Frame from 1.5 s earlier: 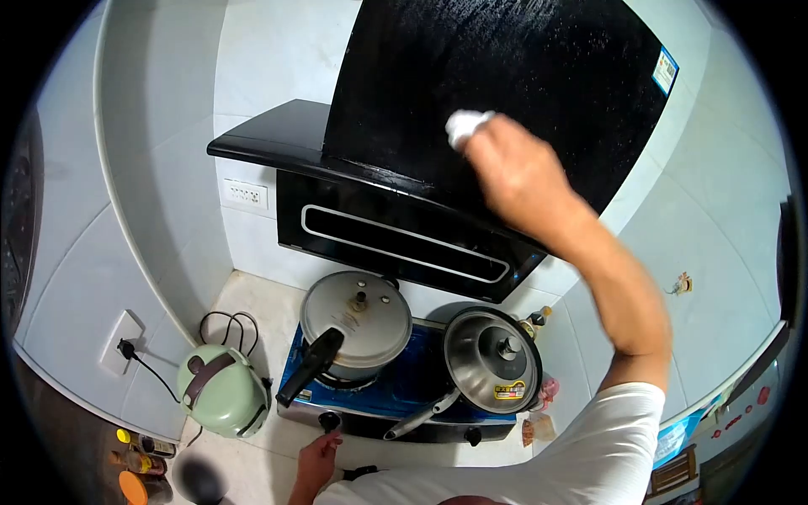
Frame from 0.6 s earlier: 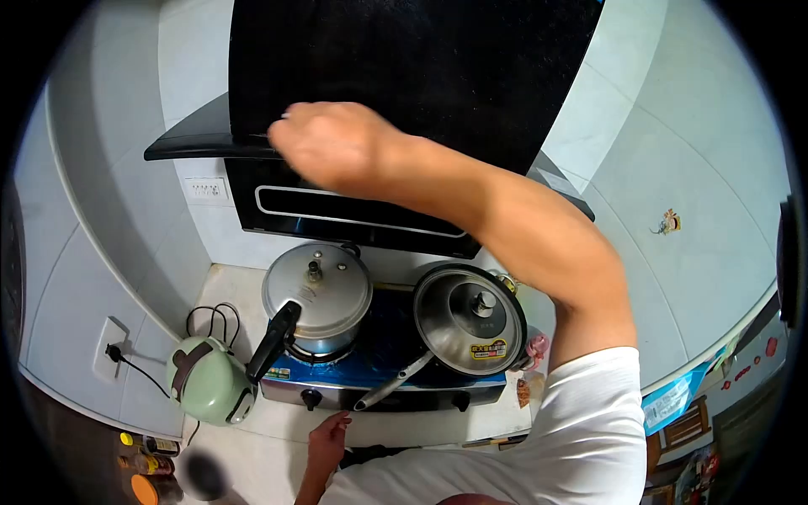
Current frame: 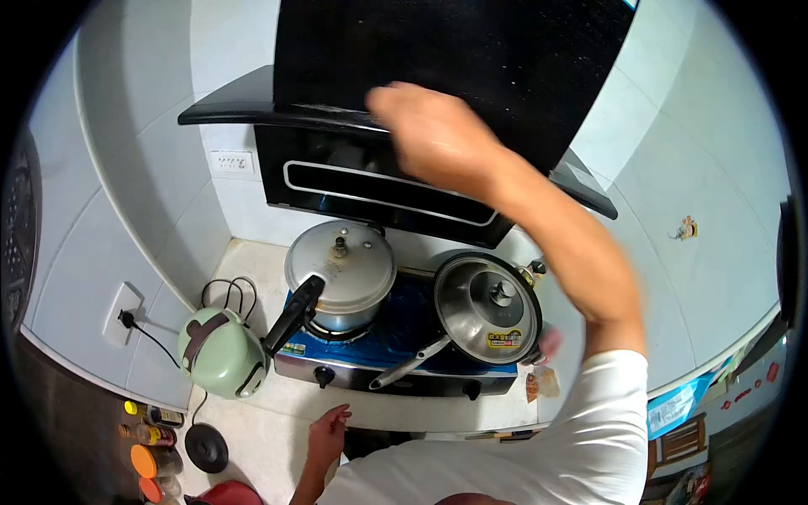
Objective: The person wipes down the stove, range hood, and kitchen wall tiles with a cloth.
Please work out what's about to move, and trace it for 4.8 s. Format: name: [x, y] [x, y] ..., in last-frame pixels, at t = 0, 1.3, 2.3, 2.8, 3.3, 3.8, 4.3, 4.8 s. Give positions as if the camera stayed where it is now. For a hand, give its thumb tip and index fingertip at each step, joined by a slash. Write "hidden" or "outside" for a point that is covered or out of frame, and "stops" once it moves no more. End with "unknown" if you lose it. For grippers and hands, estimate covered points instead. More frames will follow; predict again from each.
small white cloth: hidden [496, 128] [599, 106] [604, 62] [589, 31] [576, 8] outside [555, 19]
left hand: [343, 418]/[348, 406] [360, 423]/[363, 413] [378, 413]/[379, 402] [401, 413]/[395, 402] [405, 400]/[399, 392] [404, 396]/[394, 385] [394, 410]/[387, 398] [399, 397]/[394, 387]
right hand: [405, 120]/[396, 108] [516, 150]/[510, 142] [601, 120]/[607, 118] [603, 60]/[612, 60] [645, 3]/[640, 5] outside outside [617, 14]/[613, 14]

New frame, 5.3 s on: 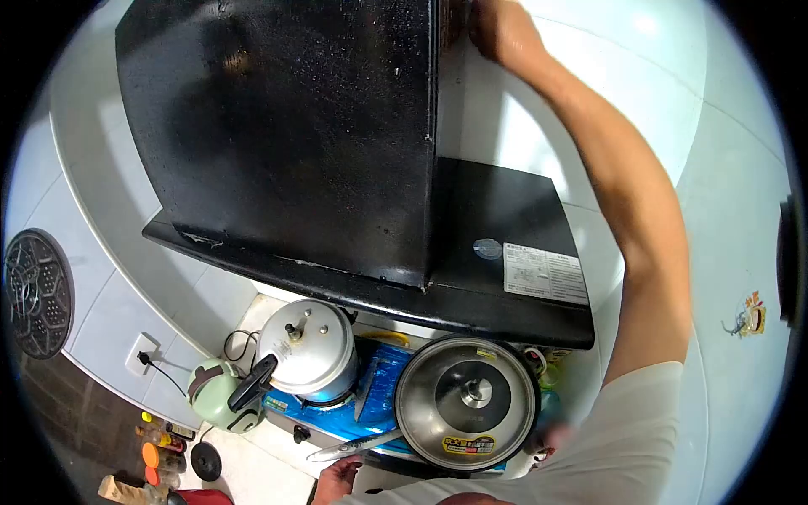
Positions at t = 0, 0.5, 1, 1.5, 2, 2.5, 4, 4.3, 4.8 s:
small white cloth: [475, 57] [472, 111] [468, 97] hidden hidden hidden hidden [446, 189] [466, 95]
right hand: [477, 7]/[478, 1] [472, 126]/[476, 122] [469, 100]/[469, 97] outside outside outside unknown

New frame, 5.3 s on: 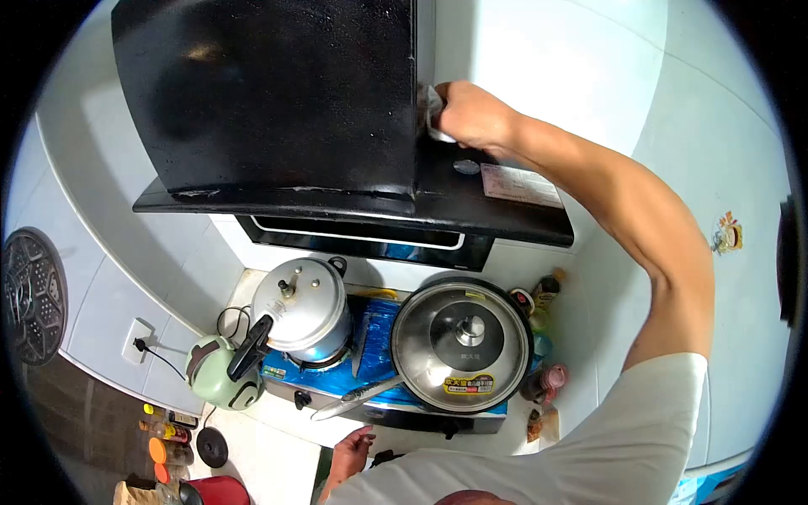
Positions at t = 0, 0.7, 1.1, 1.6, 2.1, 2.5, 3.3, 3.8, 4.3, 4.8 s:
small white cloth: [434, 114] [436, 87] [436, 102] [459, 101] [463, 106] [522, 42] [559, 96] [567, 112] [588, 53] [606, 61]
right hand: [438, 126]/[440, 130] [445, 102]/[444, 95] [451, 101]/[451, 98] [468, 92]/[463, 86] [474, 99]/[465, 99] [537, 38]/[533, 33] [573, 100]/[565, 87] [577, 111]/[574, 104] [595, 60]/[595, 56] [613, 69]/[611, 61]

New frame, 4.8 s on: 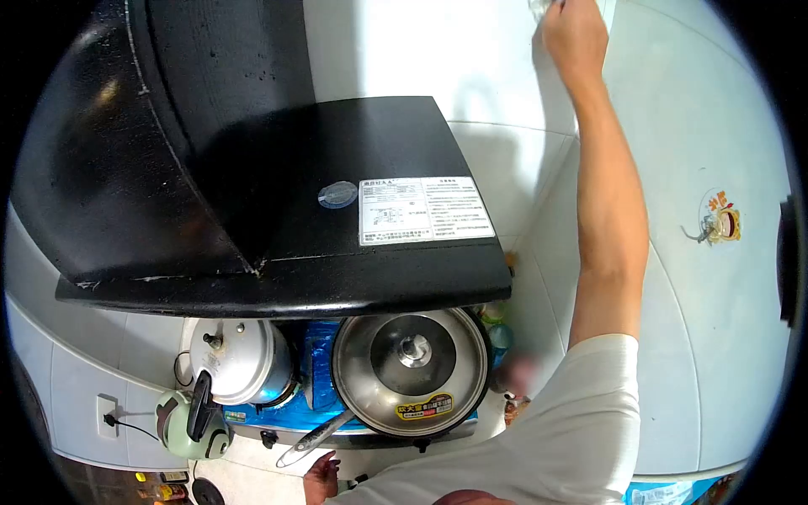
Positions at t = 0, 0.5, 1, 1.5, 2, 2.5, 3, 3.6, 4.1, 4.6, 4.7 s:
small white cloth: [543, 8] [481, 158] [498, 170] [474, 156] [463, 243] [484, 226] [483, 248] [493, 303] [547, 290] [578, 352] [583, 365]
left hand: [332, 466]/[331, 453] [335, 466]/[337, 456] [340, 471]/[342, 460] [337, 477]/[338, 467] [336, 477]/[337, 466] [336, 477]/[337, 466] [335, 480]/[338, 469] [327, 480]/[331, 470] [335, 481]/[341, 471] [343, 484]/[351, 475] [341, 484]/[350, 476]
right hand: [553, 16]/[550, 6] [499, 161]/[492, 155] [507, 173]/[503, 170] [485, 164]/[480, 160] [475, 246]/[470, 238] [489, 236]/[486, 227] [486, 256]/[484, 247] [510, 310]/[510, 290] [560, 299]/[558, 291] [564, 334]/[569, 331] [568, 352]/[572, 347]

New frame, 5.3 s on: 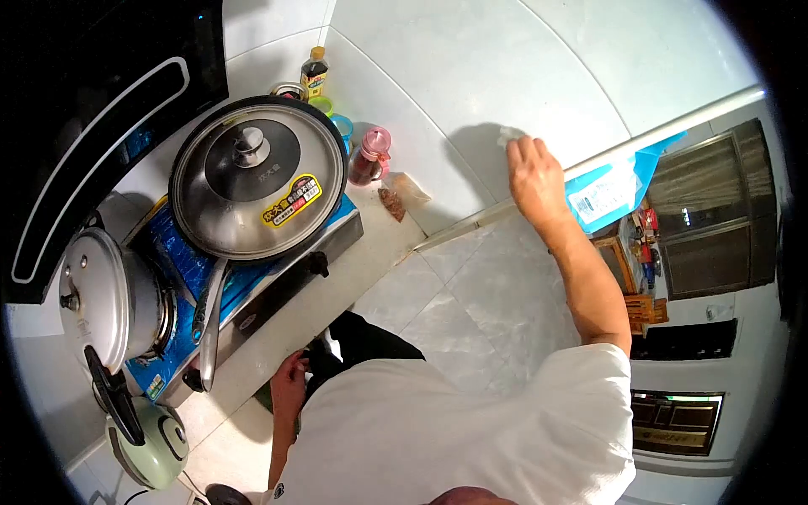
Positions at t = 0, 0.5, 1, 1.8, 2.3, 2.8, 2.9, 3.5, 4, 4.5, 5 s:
small white cloth: [509, 136] [501, 152] [494, 72] hidden hidden hidden hidden hidden hidden outside hidden
left hand: [300, 364]/[301, 351] [301, 363]/[303, 350] [303, 364]/[304, 350] [298, 380]/[296, 369] [306, 381]/[305, 369] [311, 375]/[310, 364] [308, 372]/[307, 362] [307, 368]/[306, 357] [303, 369]/[301, 358] [303, 361]/[304, 350] [303, 357]/[301, 348]
right hand: [521, 154]/[519, 146] [512, 167]/[512, 157] [505, 95]/[504, 83] [416, 153]/[415, 146] [408, 174]/[409, 167] [470, 86]/[469, 81] [456, 118]/[456, 109] outside outside [625, 17]/[625, 7] [597, 70]/[597, 58]

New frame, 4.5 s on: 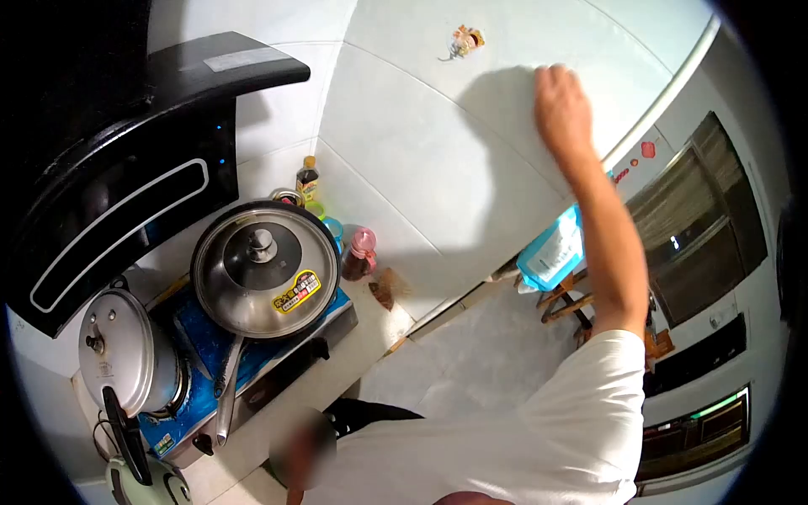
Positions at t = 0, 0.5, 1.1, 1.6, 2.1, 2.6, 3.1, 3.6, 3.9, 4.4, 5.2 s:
small white cloth: [537, 71] hidden hidden hidden hidden hidden hidden hidden hidden outside outside
left hand: [309, 434]/[309, 425] [309, 435]/[306, 427] [304, 429]/[302, 422] [319, 421]/[313, 416] [315, 418]/[310, 412] [311, 408]/[310, 401] unknown
right hand: [535, 96]/[535, 87] [522, 151]/[520, 141] [543, 91]/[542, 84] [543, 89]/[542, 81] outside outside outside outside outside outside outside

